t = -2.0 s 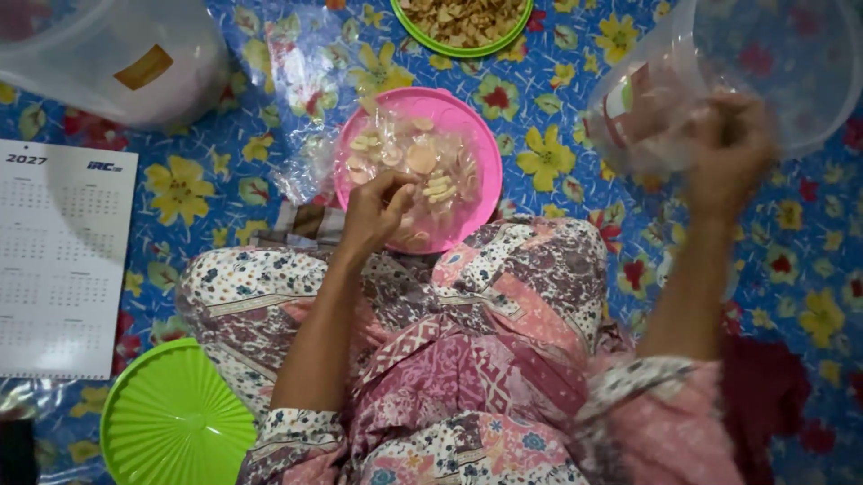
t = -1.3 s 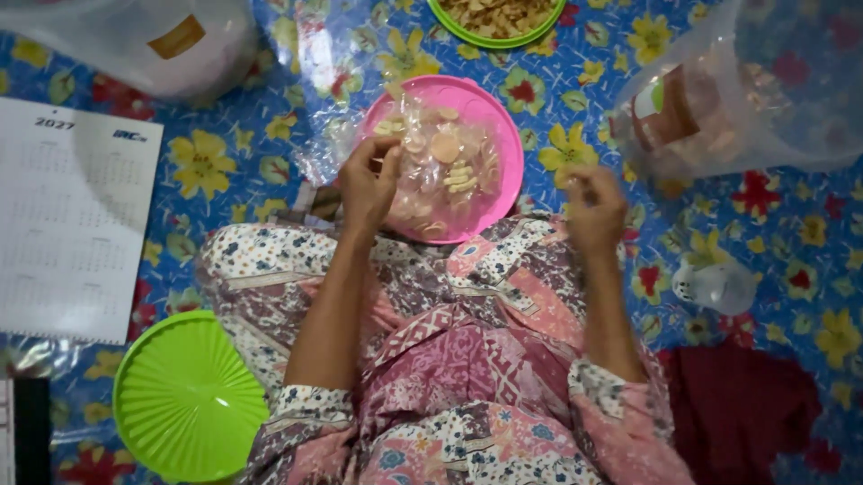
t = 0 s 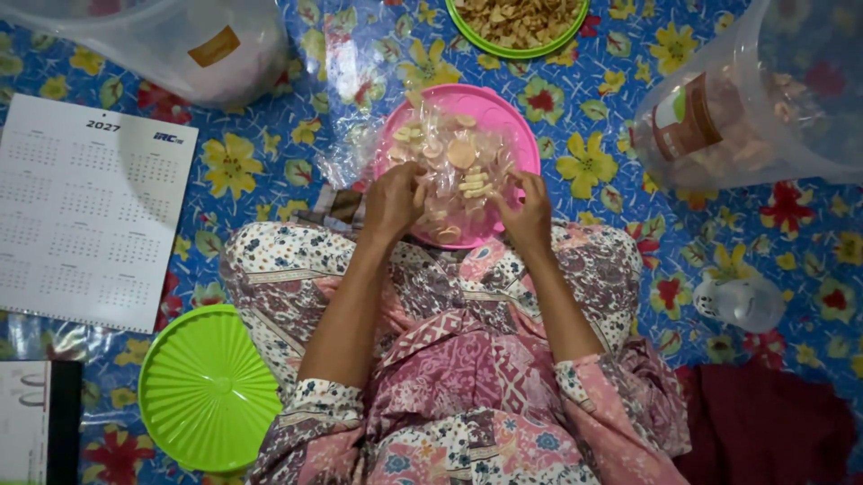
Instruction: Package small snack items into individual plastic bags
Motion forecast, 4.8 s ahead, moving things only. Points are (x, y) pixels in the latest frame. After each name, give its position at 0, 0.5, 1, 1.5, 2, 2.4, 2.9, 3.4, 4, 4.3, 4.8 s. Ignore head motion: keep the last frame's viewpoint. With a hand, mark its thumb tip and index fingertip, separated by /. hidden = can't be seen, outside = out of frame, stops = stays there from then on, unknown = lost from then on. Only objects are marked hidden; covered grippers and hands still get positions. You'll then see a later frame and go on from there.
small clear snack bag with pale crackers: (502, 182) (502, 179) (521, 177) (495, 214) (471, 228) (469, 222) (470, 218) (480, 205) hidden hidden hidden
left hand: (425, 189)/(425, 174) (427, 190)/(428, 176) (429, 189)/(430, 176) (466, 217)/(475, 200) (465, 235)/(461, 232) (460, 230)/(458, 229) (454, 220)/(452, 221) (455, 202)/(456, 191) (442, 207)/(454, 206) (437, 194)/(443, 187) (433, 182)/(435, 174)
right hand: (489, 197)/(507, 176) (494, 186)/(501, 179) (544, 187)/(546, 185) (522, 204)/(522, 202) (474, 231)/(478, 217) (475, 224)/(476, 224) (481, 218)/(485, 218) (502, 211)/(502, 204) (802, 116)/(827, 69) (601, 177)/(605, 161) (504, 201)/(508, 182)

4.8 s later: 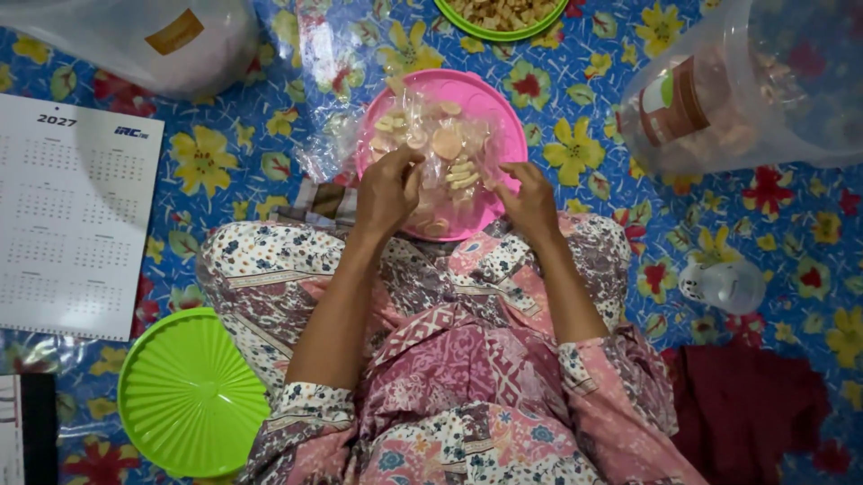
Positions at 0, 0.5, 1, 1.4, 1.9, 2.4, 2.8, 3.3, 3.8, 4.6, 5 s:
small clear snack bag with pinkish crackers: (485, 159) (479, 159) (500, 150) (508, 185) (449, 228) (451, 227) (458, 212) (481, 197) outside hidden hidden
left hand: (421, 172)/(423, 162) (422, 176)/(425, 167) (419, 174)/(423, 166) (429, 179)/(432, 168) (454, 214)/(454, 207) (450, 217)/(451, 214) (442, 205)/(442, 205) (445, 181)/(451, 165) (432, 172)/(440, 155) (370, 135)/(362, 112) (372, 134)/(364, 110)
right hand: (494, 188)/(497, 168) (480, 173)/(485, 159) (516, 161)/(515, 158) (540, 180)/(538, 180) (469, 213)/(468, 208) (460, 212)/(459, 211) (462, 209)/(464, 209) (506, 198)/(503, 195) outside (462, 172)/(462, 153) (427, 176)/(428, 149)

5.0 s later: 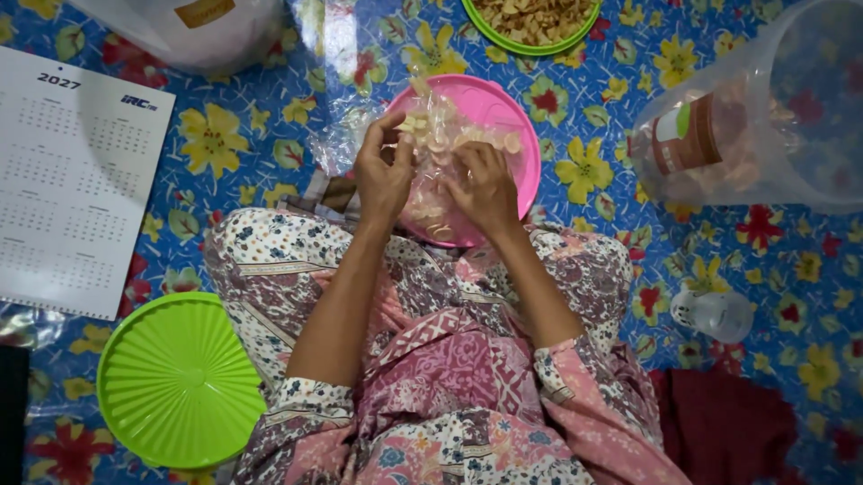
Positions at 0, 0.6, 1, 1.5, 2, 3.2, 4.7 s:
clear snack bag with orange disc and yellow sticks: (461, 164) (487, 174) (480, 193) (486, 201) (468, 218) (472, 209) outside
left hand: (406, 137)/(401, 112) (468, 182)/(463, 151) (484, 212)/(484, 188) (450, 176)/(455, 170) (473, 198)/(474, 189) (464, 187)/(457, 199) (453, 170)/(462, 155)
right hand: (448, 183)/(454, 156) (513, 166)/(517, 167) (503, 186)/(510, 189) (522, 209)/(534, 198) (484, 206)/(485, 196) (483, 213)/(487, 215) outside

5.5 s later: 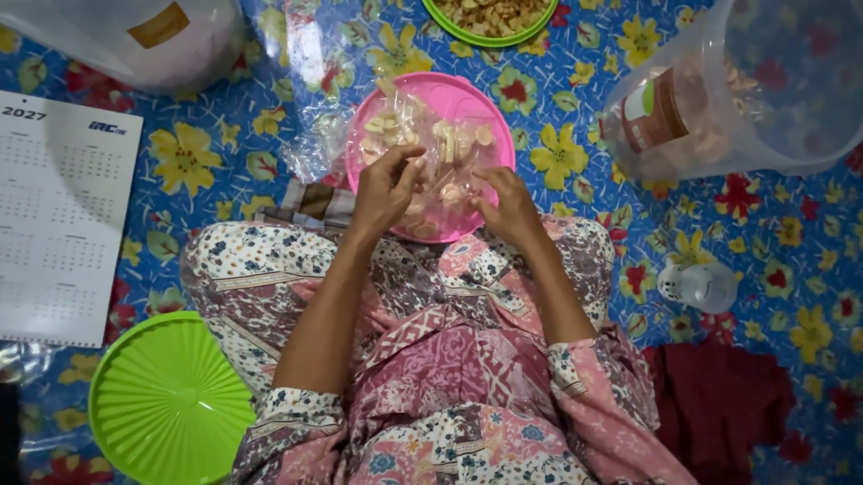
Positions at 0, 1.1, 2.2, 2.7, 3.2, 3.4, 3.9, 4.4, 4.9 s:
small clear snack bag with round cracker: (458, 191) (457, 197) (450, 222) (451, 220) (551, 180) (798, 136) hidden hidden hidden
left hand: (420, 161)/(424, 149) (438, 205)/(438, 196) (439, 226)/(435, 225) (436, 220)/(430, 220) (434, 203)/(437, 196) (430, 205)/(435, 199) (411, 182)/(418, 171) (413, 183)/(420, 173) (420, 187)/(425, 174)
right hand: (476, 204)/(474, 176) (477, 218)/(477, 215) (454, 225)/(454, 223) (465, 221)/(466, 221) (569, 191)/(575, 184) (778, 133)/(791, 120) (561, 177)/(564, 162) (448, 197)/(452, 176) (471, 196)/(478, 190)

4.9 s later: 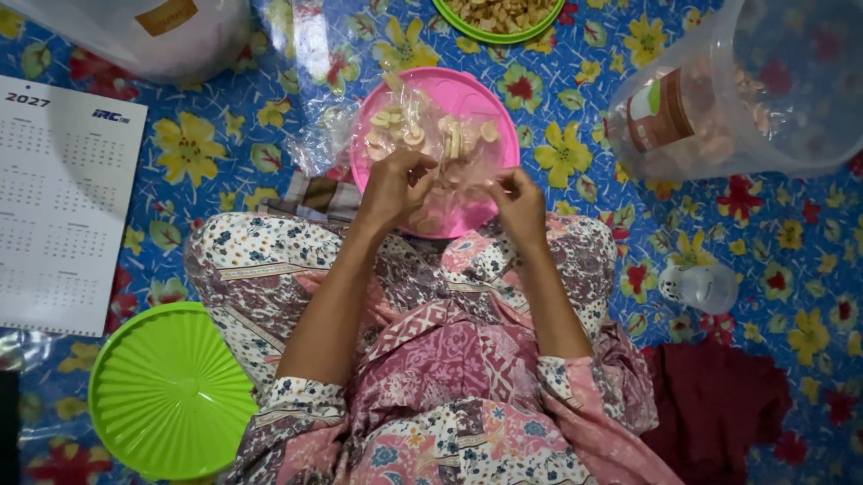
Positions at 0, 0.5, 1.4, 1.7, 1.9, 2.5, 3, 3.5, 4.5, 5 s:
small clear snack bag with pink pieces: (465, 186) (457, 207) (456, 212) (466, 207) (506, 198) hidden hidden hidden hidden hidden
small clear snack bag with peach crackers: hidden hidden hidden hidden hidden (488, 188) (488, 188) (477, 188) (474, 202) (461, 211)
left hand: (430, 178)/(435, 165) (457, 197)/(457, 186) (454, 206)/(448, 206) (454, 199)/(449, 204) (452, 178)/(454, 174) (448, 174)/(450, 171) (444, 176)/(447, 167) (442, 186)/(444, 180) (456, 197)/(453, 184) (455, 208)/(456, 203)
right hand: (481, 187)/(488, 182) (471, 206)/(478, 197) (471, 211)/(473, 210) (477, 211)/(481, 212) (525, 194)/(526, 193) (764, 120)/(797, 87) (503, 207)/(515, 178) (474, 206)/(507, 171) (490, 199)/(496, 186) (461, 211)/(472, 188)

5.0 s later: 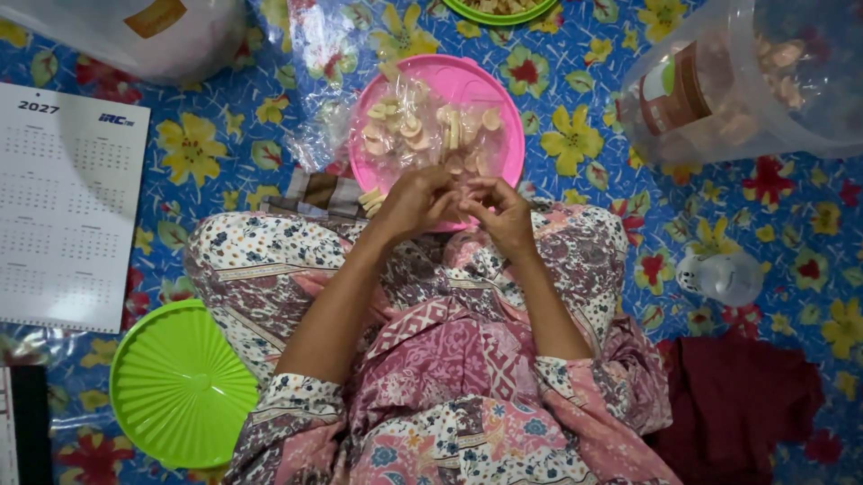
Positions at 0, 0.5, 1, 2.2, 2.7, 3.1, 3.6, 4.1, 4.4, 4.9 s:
small clear snack bag with cracker slices: (431, 213) (431, 213) (431, 213) (431, 213) (424, 209) (435, 204) (462, 206) (463, 208) (460, 205) (451, 197)
left hand: (454, 201)/(455, 196) (454, 204)/(452, 199) (444, 203)/(442, 200) (387, 132)/(386, 110) (363, 126)/(354, 104) (383, 135)/(383, 117) (425, 186)/(428, 165) (444, 197)/(445, 181) (444, 214)/(445, 204) (442, 192)/(442, 185)
right hand: (459, 205)/(470, 181) (462, 206)/(465, 204) (467, 208)/(473, 208) (691, 124)/(698, 103) (440, 208)/(446, 188) (446, 206)/(451, 199) (483, 192)/(486, 185) (477, 193)/(481, 186) (476, 191)/(488, 174) (473, 196)/(480, 185)

